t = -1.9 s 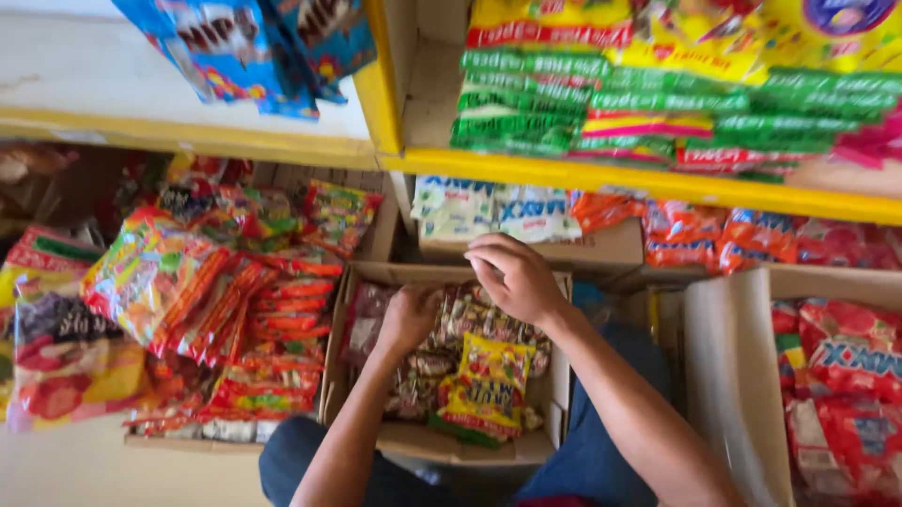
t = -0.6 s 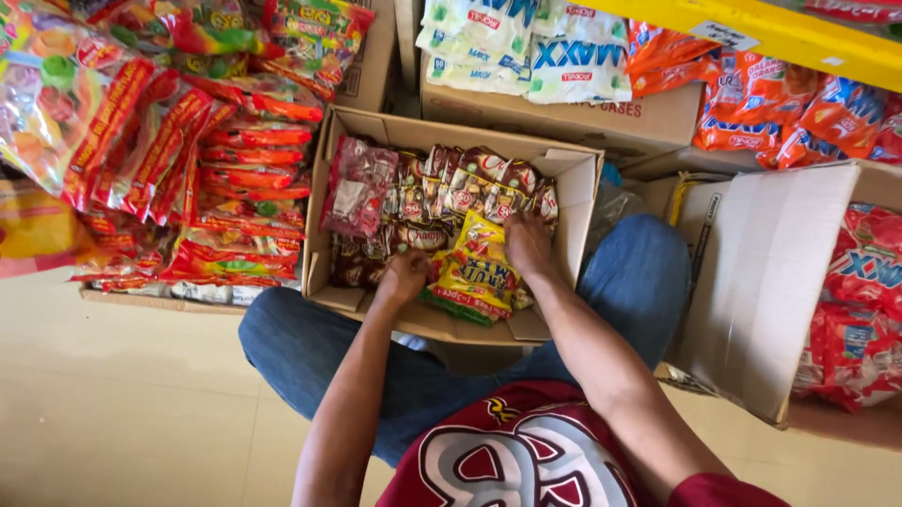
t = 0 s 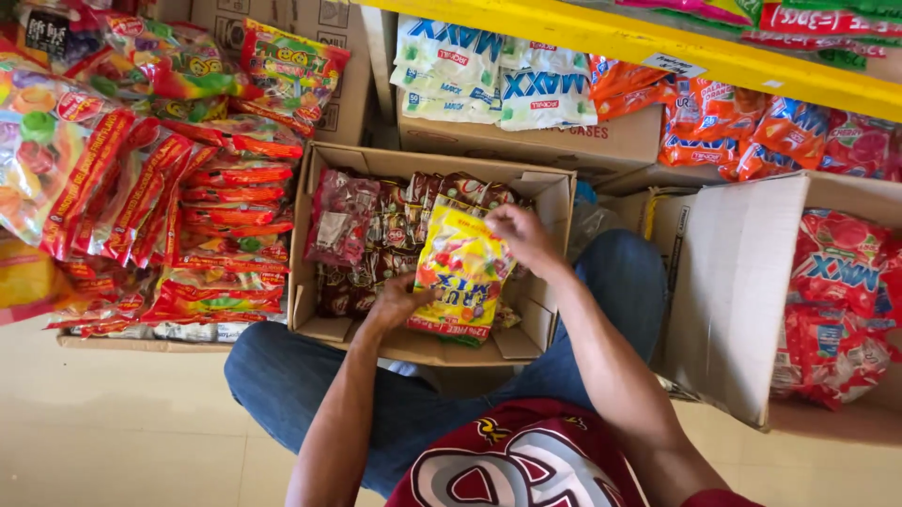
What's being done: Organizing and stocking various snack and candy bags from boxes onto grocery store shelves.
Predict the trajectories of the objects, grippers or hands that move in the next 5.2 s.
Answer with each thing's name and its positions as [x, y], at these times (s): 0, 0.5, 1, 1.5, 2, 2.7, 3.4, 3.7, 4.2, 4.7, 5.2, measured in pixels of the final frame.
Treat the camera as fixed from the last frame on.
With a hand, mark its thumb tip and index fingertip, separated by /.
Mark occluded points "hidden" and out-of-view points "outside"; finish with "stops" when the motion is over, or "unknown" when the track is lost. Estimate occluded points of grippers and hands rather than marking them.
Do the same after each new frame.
yellow Fruit Mix candy bag: [459, 270] [454, 267] [470, 239] [725, 25] outside outside outside outside outside stops
pale yellow lollipop bag with green strip: [460, 323] [460, 323] [460, 323] [460, 323] [460, 323] [460, 323] [460, 323] [460, 323] [460, 323] [460, 323] [448, 250]
left hand: [438, 292]/[435, 279] [430, 280]/[429, 259] [444, 264]/[438, 231] [566, 128]/outside outside outside outside outside [425, 138]/[424, 131] [404, 245]/[401, 240] [416, 254]/[412, 251]
right hand: [489, 226]/[488, 225] [477, 268]/[477, 255] [496, 246]/[498, 214] [734, 92]/outside outside outside outside outside [490, 101]/[488, 74] [469, 216]/[468, 201] [468, 267]/[474, 249]

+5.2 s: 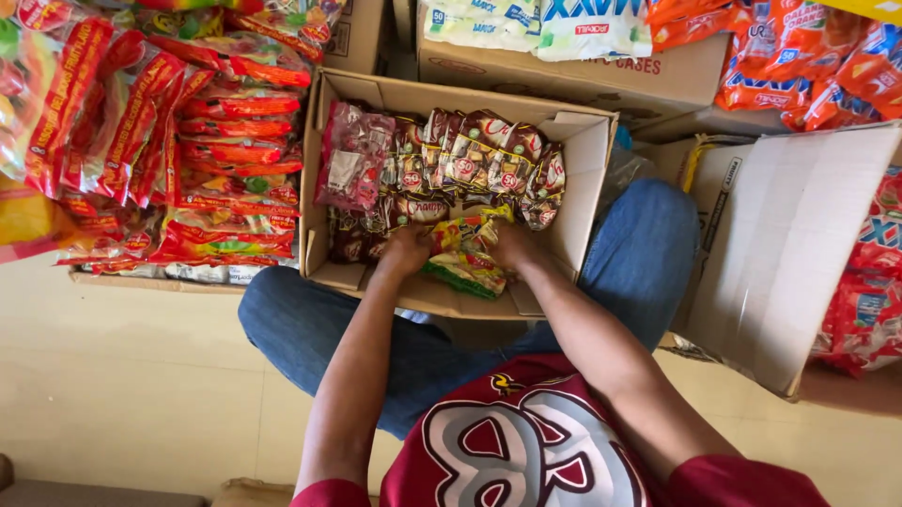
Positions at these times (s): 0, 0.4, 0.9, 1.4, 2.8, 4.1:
pale yellow lollipop bag with green strip: [468, 253] [471, 253] [501, 237] [593, 228] hidden outside
left hand: [431, 236]/[427, 231] [432, 236]/[430, 230] [480, 252]/[473, 236] [530, 240]/[541, 197] outside outside
right hand: [486, 250]/[493, 230] [498, 239]/[503, 236] [511, 183]/[516, 184] [665, 96]/[671, 86] unknown

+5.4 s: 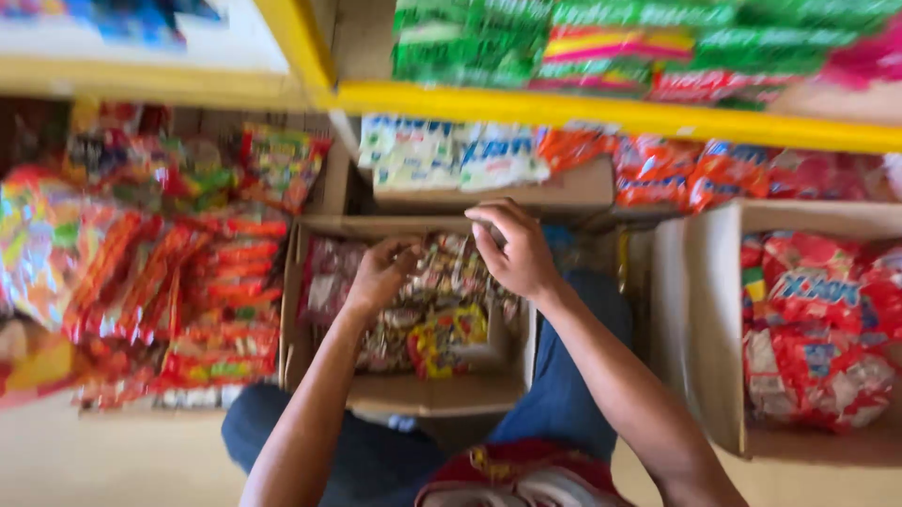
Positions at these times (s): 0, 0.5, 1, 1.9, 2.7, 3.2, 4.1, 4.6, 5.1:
smaller yellow Fruit Mix candy bag: [447, 339] [447, 339] [425, 354] [436, 356] [427, 322] [432, 277] outside outside outside
left hand: [415, 252]/[419, 247] [409, 337]/[410, 330] [422, 364]/[407, 326] [426, 339]/[425, 341] [410, 348]/[421, 336] [420, 332]/[424, 290] outside outside outside
right hand: [477, 230]/[471, 216] [432, 284]/[431, 276] [421, 325]/[420, 321] [459, 325]/[460, 318] [453, 317]/[446, 310] [463, 269]/[453, 256] outside outside outside

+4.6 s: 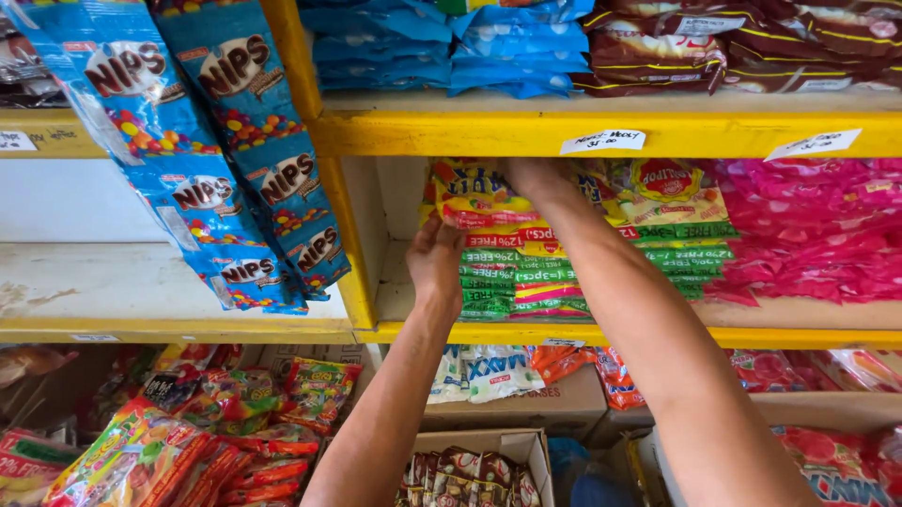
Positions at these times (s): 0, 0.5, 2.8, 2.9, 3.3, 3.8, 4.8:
smaller yellow Fruit Mix candy bag: [479, 194] [481, 199] [482, 236] stops
left hand: [447, 222]/[444, 213] [452, 227]/[464, 227] outside outside outside outside outside
right hand: [496, 141]/[501, 110] [449, 192]/[464, 158] unknown

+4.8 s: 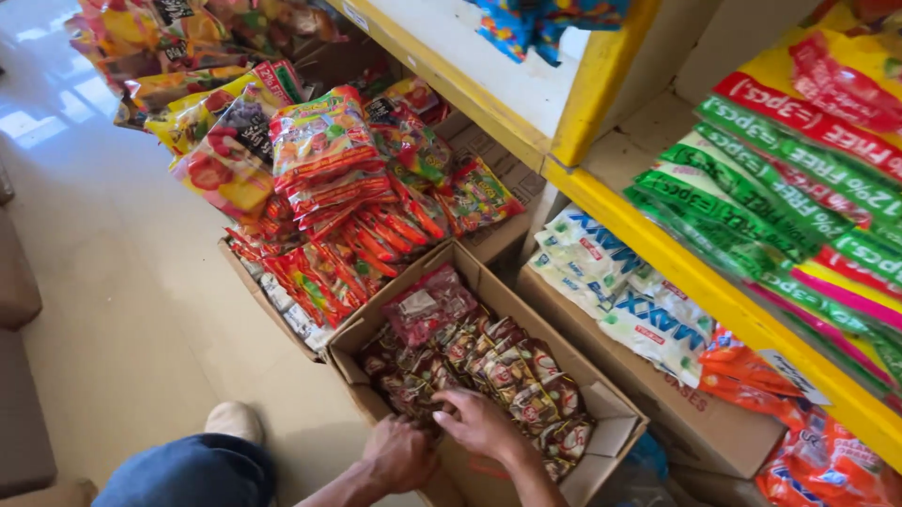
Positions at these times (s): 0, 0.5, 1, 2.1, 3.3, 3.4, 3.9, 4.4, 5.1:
right hand: [436, 417]/[435, 398] [475, 416]/[485, 397] [423, 388]/[428, 361] [385, 204]/[416, 188] [405, 205]/[428, 193] [403, 204]/[427, 191] [398, 196]/[423, 178] [396, 193]/[422, 178] [457, 169]/[462, 172]

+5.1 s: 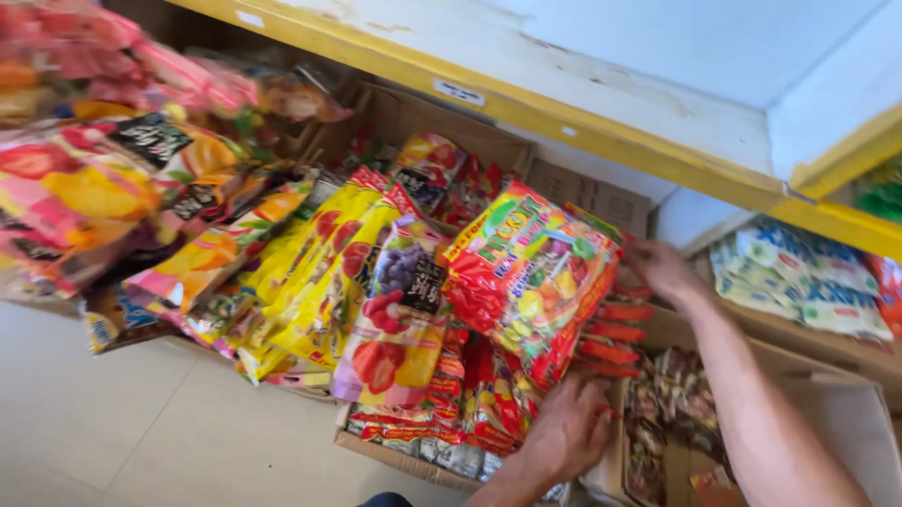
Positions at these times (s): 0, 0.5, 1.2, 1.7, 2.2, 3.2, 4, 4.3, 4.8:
red Frooty Rainbow Pop lollipop bag: [533, 275] [533, 275] [533, 275] [533, 275] [533, 275] [540, 256] [555, 239] [590, 160] [745, 77]
left hand: [605, 415]/[603, 383] [611, 441]/[624, 417] [624, 183]/[633, 174] [675, 96]/[676, 98] [688, 165]/[673, 141] [531, 208]/[485, 199] [530, 204]/[531, 190] [566, 133]/[565, 116] [701, 66]/[689, 36]
right hand: [624, 248]/[615, 247] [621, 93]/[610, 84] [774, 77]/[732, 92] [791, 107]/[777, 144] [798, 161]/[790, 153] [581, 203]/[578, 184] [606, 221]/[598, 178] [657, 166]/[644, 140] [812, 87]/[806, 84]

